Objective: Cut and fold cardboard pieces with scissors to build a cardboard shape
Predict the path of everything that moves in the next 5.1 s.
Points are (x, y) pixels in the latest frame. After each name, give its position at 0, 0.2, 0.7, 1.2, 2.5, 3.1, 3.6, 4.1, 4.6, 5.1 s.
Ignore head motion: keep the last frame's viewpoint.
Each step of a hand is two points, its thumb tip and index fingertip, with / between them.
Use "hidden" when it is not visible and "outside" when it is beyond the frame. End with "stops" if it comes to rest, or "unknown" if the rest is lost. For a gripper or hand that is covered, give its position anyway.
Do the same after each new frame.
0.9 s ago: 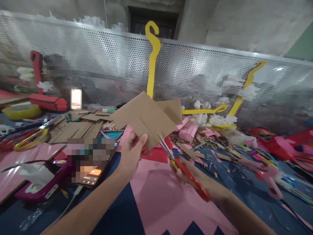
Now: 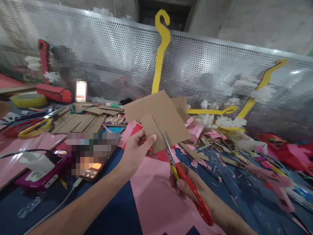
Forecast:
brown cardboard sheet with small strip: (157, 120) (157, 121) (158, 120) (162, 118) (191, 114) (190, 114) (194, 113) (194, 114) (192, 118) (190, 119)
scissors with red and yellow handles: (182, 175) (182, 175) (181, 175) (178, 175) (185, 165) (185, 165) (190, 167) (190, 168) (185, 168) (183, 168)
left hand: (157, 135)/(157, 132) (157, 136)/(157, 132) (157, 136)/(157, 130) (160, 133)/(160, 133) (186, 125)/(179, 128) (186, 126)/(179, 128) (192, 127)/(184, 129) (190, 126)/(181, 128) (187, 128)/(180, 130) (185, 130)/(176, 131)
right hand: (177, 179)/(174, 178) (177, 178)/(175, 178) (177, 180)/(175, 179) (174, 186)/(173, 180) (177, 172)/(181, 167) (177, 172)/(182, 169) (181, 172)/(181, 167) (188, 178)/(179, 164) (184, 179)/(176, 166) (181, 177)/(175, 168)

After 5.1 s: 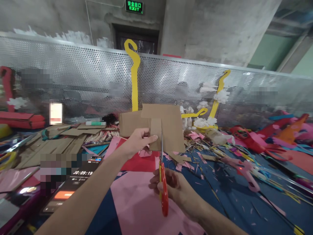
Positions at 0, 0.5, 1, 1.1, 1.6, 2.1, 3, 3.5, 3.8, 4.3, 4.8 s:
brown cardboard sheet with small strip: (164, 127) (162, 127) (165, 124) (165, 126) (166, 127) (165, 128) (166, 127) (167, 128) (165, 131) (169, 132) (170, 133)
scissors with red and yellow handles: (163, 175) (163, 173) (166, 173) (166, 174) (166, 175) (164, 175) (166, 173) (171, 170) (168, 171) stops
left hand: (160, 138)/(154, 141) (160, 138)/(154, 140) (164, 138)/(160, 139) (164, 139)/(159, 140) (164, 140)/(159, 142) (162, 140)/(157, 141) (164, 141)/(162, 141) (167, 141)/(165, 142) (164, 142)/(162, 145) (164, 141)/(164, 145) (166, 141)/(167, 142)
right hand: (159, 185)/(157, 176) (156, 185)/(158, 176) (164, 180)/(158, 169) (162, 181)/(156, 172) (162, 183)/(158, 176) (161, 182)/(157, 176) (158, 182)/(158, 178) (168, 174)/(160, 168) (164, 176)/(160, 172) (163, 178)/(158, 175) (164, 177)/(158, 172)

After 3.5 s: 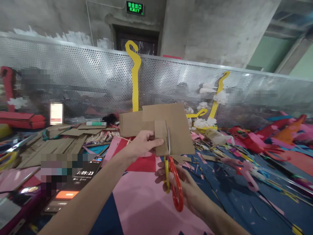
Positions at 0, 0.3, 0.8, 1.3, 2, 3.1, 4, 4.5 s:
brown cardboard sheet with small strip: (168, 129) (166, 131) (169, 133) (170, 133) (160, 136) (161, 136) stops
scissors with red and yellow handles: (172, 170) (168, 171) (167, 173) (168, 172) (160, 182) (162, 183) (165, 171) (165, 175)
left hand: (168, 141)/(166, 142) (164, 142)/(163, 145) (165, 141)/(164, 145) (166, 141)/(167, 142) (161, 126)/(158, 128) (157, 127)/(157, 131) (159, 141)/(160, 145) (159, 141)/(159, 145)
right hand: (168, 173)/(161, 168) (165, 175)/(160, 172) (163, 178)/(158, 175) (165, 177)/(158, 172) (156, 190)/(151, 178) (159, 190)/(151, 180) (162, 176)/(157, 170) (162, 177)/(155, 172)

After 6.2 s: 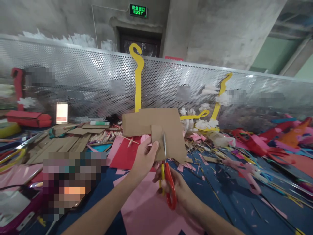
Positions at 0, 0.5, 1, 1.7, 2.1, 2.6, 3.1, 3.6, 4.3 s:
brown cardboard sheet with small strip: (163, 134) (137, 115) (144, 115) (153, 120) (152, 120) (152, 123) (156, 125) (163, 133) (164, 132)
scissors with red and yellow handles: (167, 174) (164, 181) (177, 174) (174, 174) (174, 174) (174, 174) (172, 173) (169, 174) (169, 173)
left hand: (160, 142)/(161, 145) (136, 127)/(137, 130) (142, 128)/(140, 135) (148, 132)/(141, 141) (146, 131)/(142, 139) (146, 133)/(141, 140) (150, 135)/(141, 142) (158, 140)/(155, 147) (160, 140)/(161, 143)
right hand: (162, 181)/(158, 176) (165, 202)/(156, 188) (174, 179)/(166, 182) (173, 176)/(165, 181) (172, 177)/(166, 184) (171, 176)/(165, 184) (172, 174)/(165, 181) (170, 174)/(161, 174) (169, 173)/(161, 173)

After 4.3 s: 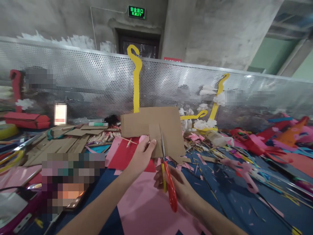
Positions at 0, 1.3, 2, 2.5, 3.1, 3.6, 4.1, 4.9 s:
brown cardboard sheet with small strip: (162, 133) (163, 133) (165, 132) (165, 134) (167, 132) (171, 136) (171, 136) (170, 140)
scissors with red and yellow handles: (166, 173) (163, 174) (166, 174) (167, 173) (167, 172) (175, 171) (172, 172) (169, 173)
left hand: (157, 140)/(159, 144) (159, 141)/(159, 146) (161, 143)/(161, 148) (162, 142)/(161, 147) (164, 143)/(163, 149) (167, 147)/(167, 153) (166, 145)/(166, 152) (165, 148)/(167, 152)
right hand: (166, 173)/(159, 173) (162, 176)/(157, 177) (161, 176)/(158, 176) (166, 177)/(158, 169) (166, 175)/(161, 174) (170, 172)/(167, 163) (168, 173)/(160, 170) (167, 172)/(163, 170)

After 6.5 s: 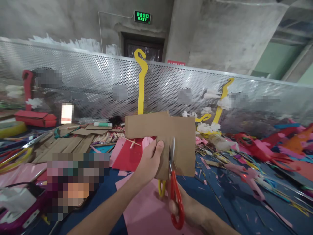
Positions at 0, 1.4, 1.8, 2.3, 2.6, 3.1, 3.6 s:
right hand: (167, 208)/(158, 181) (159, 196)/(159, 192) (160, 195)/(159, 190) (159, 195)/(159, 187) (160, 195)/(161, 193) (159, 198)/(167, 198) (159, 199)/(164, 196)

